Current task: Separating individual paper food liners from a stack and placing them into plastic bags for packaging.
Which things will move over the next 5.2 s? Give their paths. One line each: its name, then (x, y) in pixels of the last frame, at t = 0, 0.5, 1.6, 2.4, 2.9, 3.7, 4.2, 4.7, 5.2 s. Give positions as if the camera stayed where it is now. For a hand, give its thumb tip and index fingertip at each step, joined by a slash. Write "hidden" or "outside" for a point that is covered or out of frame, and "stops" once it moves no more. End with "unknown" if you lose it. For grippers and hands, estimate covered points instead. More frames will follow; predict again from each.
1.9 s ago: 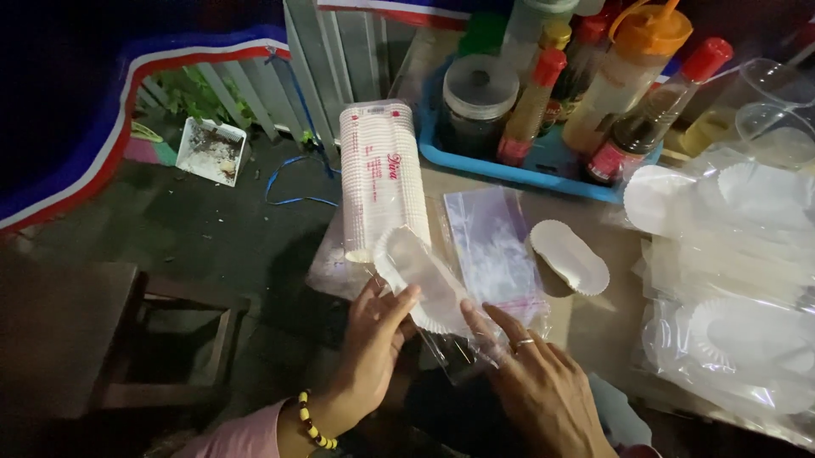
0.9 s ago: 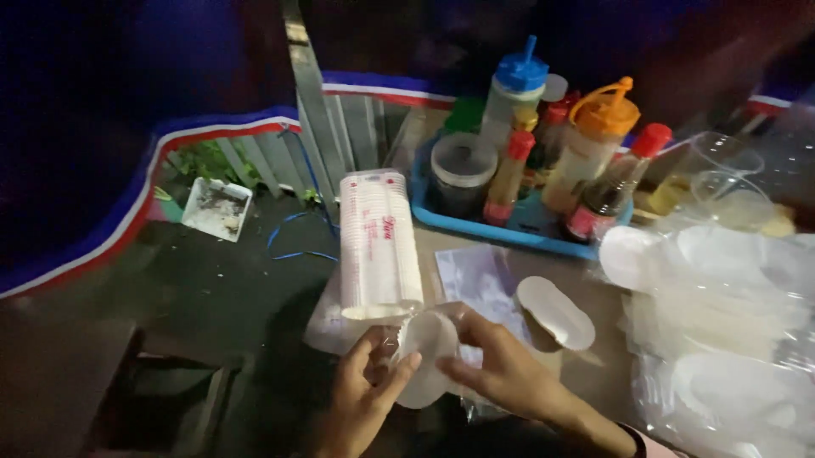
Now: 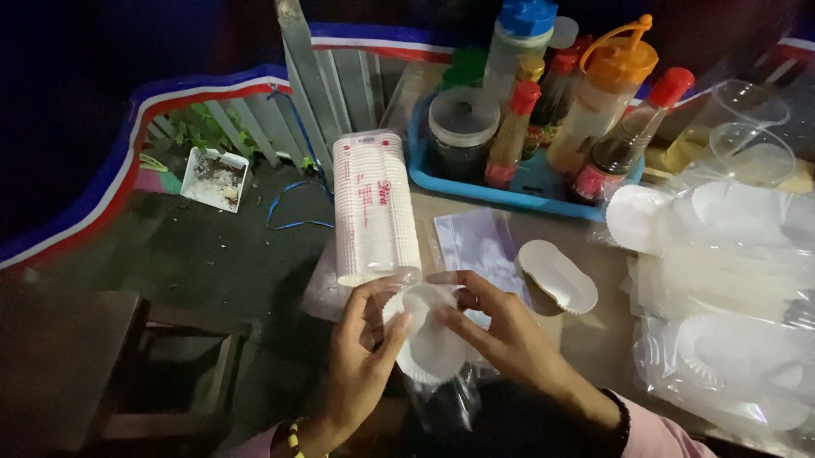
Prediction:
white oval paper liner: (427, 333) (436, 351) (443, 364) (445, 322) (456, 317) (342, 279) (369, 293) (373, 303) (371, 319)
clear plastic bag: (436, 352) (441, 367) (446, 379) (447, 334) (461, 326) (354, 285) (361, 292) (369, 302) (371, 320)
left hand: (407, 317)/(401, 283) (413, 317)/(411, 295) (422, 320)/(420, 324) (443, 351)/(436, 322) (445, 361)/(442, 330) (396, 307)/(379, 271) (423, 321)/(408, 285) (399, 318)/(386, 268) (404, 319)/(413, 282)
right hand: (438, 312)/(433, 291) (440, 312)/(432, 282) (438, 316)/(437, 265) (464, 279)/(459, 257) (474, 272)/(473, 249) (432, 321)/(429, 321) (441, 306)/(435, 298) (442, 310)/(437, 304) (440, 314)/(429, 312)

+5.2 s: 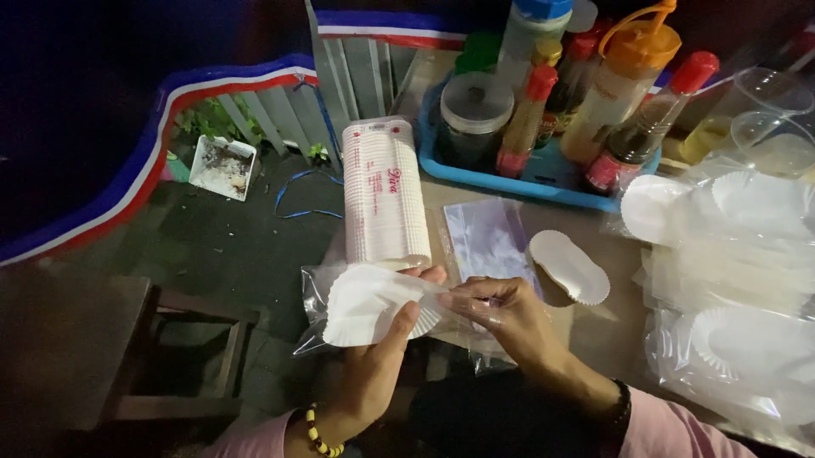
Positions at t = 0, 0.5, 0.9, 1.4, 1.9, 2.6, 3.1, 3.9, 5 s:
white oval paper liner: (379, 305) (417, 302) (424, 305) (419, 324) (433, 281) (438, 275) (455, 278) outside (806, 337)
clear plastic bag: (379, 307) (408, 302) (428, 317) (429, 338) (440, 302) (445, 293) (463, 291) outside (798, 339)
left hand: (414, 305)/(423, 269) (415, 303)/(408, 282) (400, 296)/(399, 275) (386, 283)/(388, 280) (436, 320)/(429, 292) (439, 323)/(440, 291) (447, 343)/(446, 321) (442, 384)/(459, 366) (452, 420)/(467, 399)
right hand: (448, 302)/(437, 299) (473, 286)/(468, 246) (449, 308)/(445, 263) (440, 335)/(434, 292) (452, 298)/(460, 267) (452, 295)/(455, 265) (473, 271)/(473, 253) (791, 304)/(772, 275) (496, 359)/(476, 297)

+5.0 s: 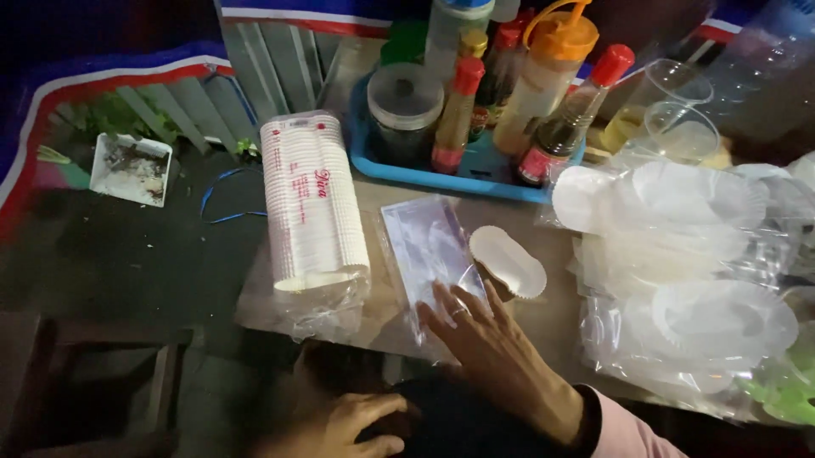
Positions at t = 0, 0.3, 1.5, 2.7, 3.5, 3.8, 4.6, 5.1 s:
clear plastic bag: hidden hidden hidden (426, 278) (416, 302) (401, 311) (360, 384) (312, 324)
left hand: (404, 443)/(419, 416) (400, 443)/(419, 420) (421, 384)/(422, 352) (392, 344)/(413, 342) (409, 360)/(384, 281) (375, 343)/(342, 265) (330, 392)/(368, 255) (334, 330)/(323, 256)
right hand: (446, 368)/(421, 308) (441, 365)/(420, 306) (448, 298)/(446, 297) (417, 346)/(405, 337) (430, 383)/(412, 366) (410, 389)/(398, 382) (420, 445)/(394, 422) (447, 381)/(455, 325)

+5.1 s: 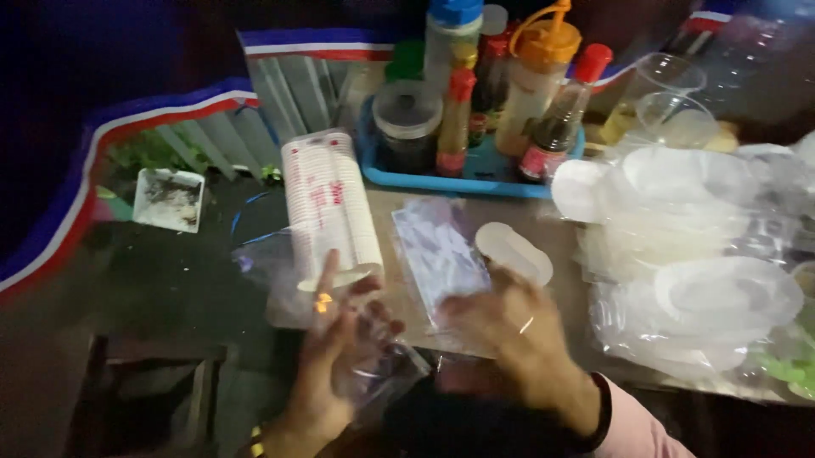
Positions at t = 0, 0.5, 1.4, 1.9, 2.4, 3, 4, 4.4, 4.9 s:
clear plastic bag: (329, 312) (303, 299) (312, 306) (315, 306) (318, 309) (317, 309) (243, 306) (244, 317) (251, 313)
white oval paper liner: (513, 253) (513, 253) (508, 256) (507, 257) (506, 258) (507, 258) (430, 321) (397, 349) (387, 346)
left hand: (347, 313)/(337, 254) (321, 313)/(315, 259) (312, 316)/(326, 262) (321, 312)/(327, 260) (333, 313)/(331, 261) (324, 312)/(328, 262) (239, 299)/(239, 258) (269, 311)/(225, 257) (294, 322)/(223, 267)
right hand: (450, 357)/(454, 305) (507, 267)/(508, 270) (505, 272)/(502, 270) (504, 273)/(503, 272) (512, 270)/(508, 270) (521, 264)/(520, 270) (451, 355)/(448, 333) (418, 377)/(424, 372) (408, 373)/(419, 370)

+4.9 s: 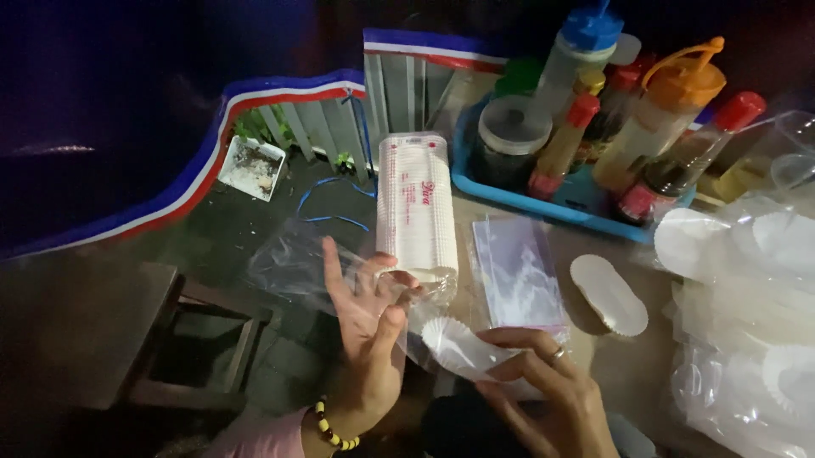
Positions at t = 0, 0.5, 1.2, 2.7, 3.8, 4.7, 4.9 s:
clear plastic bag: (350, 290) (387, 296) (400, 291) (419, 291) (415, 313) (430, 333) (436, 341)
white oval paper liner: (474, 355) (472, 345) (453, 348) (448, 341) (440, 346) stops
left hand: (393, 308)/(329, 241) (439, 338)/(359, 251) (430, 316)/(389, 249) (438, 330)/(450, 256) (407, 289)/(414, 240) (402, 297)/(444, 255) (417, 306)/(459, 262)
right hand: (481, 386)/(492, 386) (477, 377)/(491, 375) (461, 399)/(471, 358) (494, 378)/(469, 357) (485, 390)/(466, 358) (482, 391)/(452, 375) (467, 388)/(490, 327)

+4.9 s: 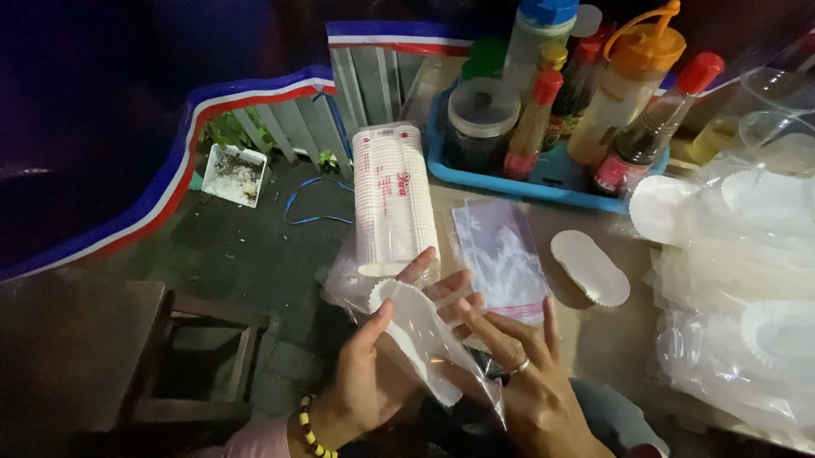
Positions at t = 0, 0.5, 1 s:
white oval paper liner: (415, 341) (417, 326) (418, 322)
left hand: (389, 300)/(431, 253) (401, 300)/(429, 251) (414, 316)/(452, 268)
right hand: (451, 376)/(465, 314) (479, 357)/(453, 335) (475, 371)/(472, 324)

